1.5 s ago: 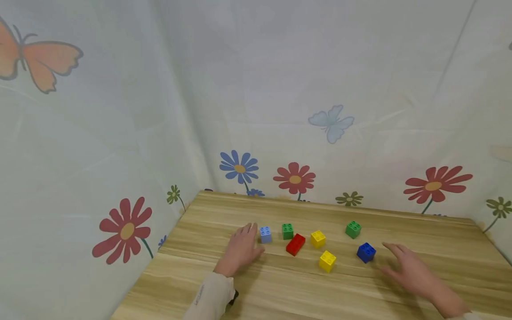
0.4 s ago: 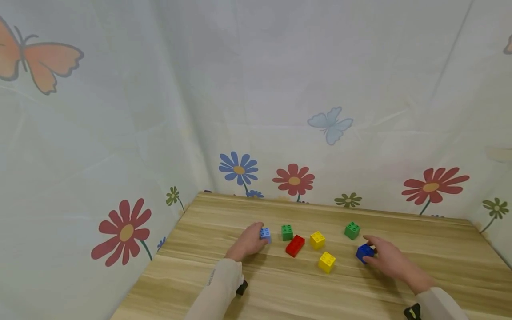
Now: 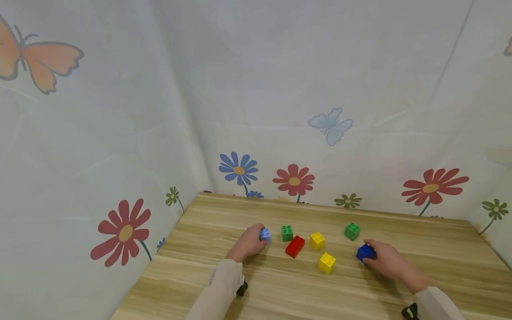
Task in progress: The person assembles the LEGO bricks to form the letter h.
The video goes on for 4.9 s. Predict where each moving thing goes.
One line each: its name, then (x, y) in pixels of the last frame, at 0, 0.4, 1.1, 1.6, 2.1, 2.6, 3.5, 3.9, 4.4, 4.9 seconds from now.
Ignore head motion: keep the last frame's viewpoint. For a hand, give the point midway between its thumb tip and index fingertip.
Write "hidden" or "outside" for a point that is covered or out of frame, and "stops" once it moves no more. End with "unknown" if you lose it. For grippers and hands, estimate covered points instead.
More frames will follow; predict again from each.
light blue square brick: (266, 236) (266, 237) (268, 250) (271, 257) (276, 262) (277, 264) (277, 265) (277, 265) (277, 268) (278, 270)
dark blue square brick: (366, 253) (365, 253) (367, 258) (356, 261) (345, 265) (328, 271) (295, 268) (289, 263) (282, 260) (280, 256)
left hand: (261, 234) (261, 236) (263, 249) (266, 257) (271, 261) (273, 263) (273, 264) (273, 264) (273, 263) (274, 260)
right hand: (355, 248) (356, 250) (355, 256) (345, 258) (333, 263) (318, 270) (287, 263) (281, 259) (275, 255) (273, 252)

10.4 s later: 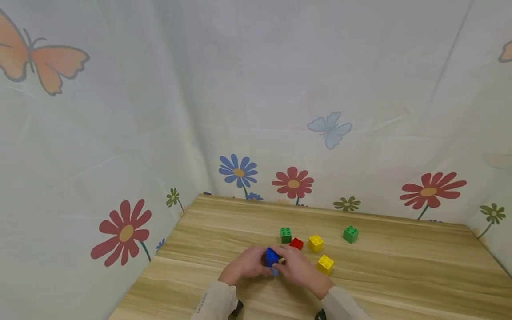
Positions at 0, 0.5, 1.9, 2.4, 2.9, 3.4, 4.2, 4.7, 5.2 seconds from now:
light blue square brick: (274, 272) (271, 267) (264, 262) stops
dark blue square brick: (272, 257) (268, 253) (264, 249) stops
left hand: (270, 260) (265, 259) (257, 246) (268, 240) (291, 247) (305, 256) (318, 261) (323, 261) (323, 264)
right hand: (265, 253) (262, 248) (307, 243) (329, 244) (343, 243) (347, 236) (342, 229) (341, 230) (342, 234)

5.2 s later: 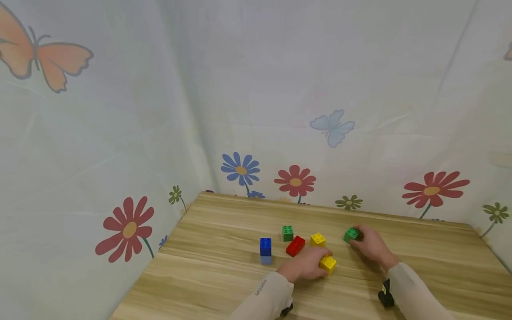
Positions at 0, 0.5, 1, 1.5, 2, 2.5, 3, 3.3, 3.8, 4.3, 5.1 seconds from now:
yellow square brick: (328, 264) (327, 266) (328, 262) (334, 254) (340, 252) (343, 252) (345, 251) (346, 250) stops
green square brick: (351, 235) (349, 242) (350, 249) (348, 256) (347, 261) (347, 263) (345, 264) stops
left hand: (325, 262) (323, 264) (324, 259) (329, 250) (335, 250) (337, 250) (340, 247) (340, 245) stops
right hand: (344, 233) (343, 241) (342, 248) (341, 254) stops

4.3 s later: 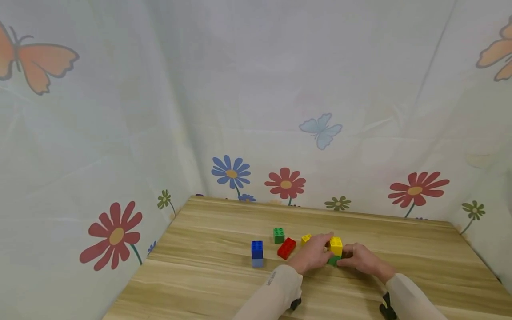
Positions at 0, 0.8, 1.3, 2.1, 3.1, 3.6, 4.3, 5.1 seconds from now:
left hand: (328, 241) (329, 241) (329, 242) (329, 243) (330, 243) (331, 241) (316, 243) (275, 239)
right hand: (329, 257) (328, 257) (329, 258) (328, 257) (329, 256) (328, 253) (336, 255) (321, 267)

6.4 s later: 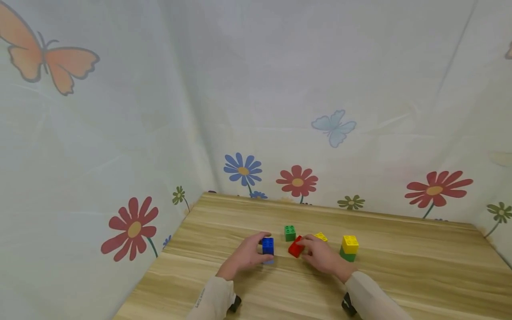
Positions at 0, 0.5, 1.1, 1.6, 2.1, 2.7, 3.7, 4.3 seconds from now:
light blue square brick: (269, 262) (269, 262) (270, 261) (270, 261) (271, 262) (273, 265) (283, 269) (290, 272)
dark blue square brick: (268, 246) (268, 246) (269, 246) (269, 247) (270, 248) (272, 250) (283, 254) (290, 258)
left hand: (267, 243) (267, 244) (265, 247) (265, 247) (267, 249) (269, 251) (280, 254) (287, 256)

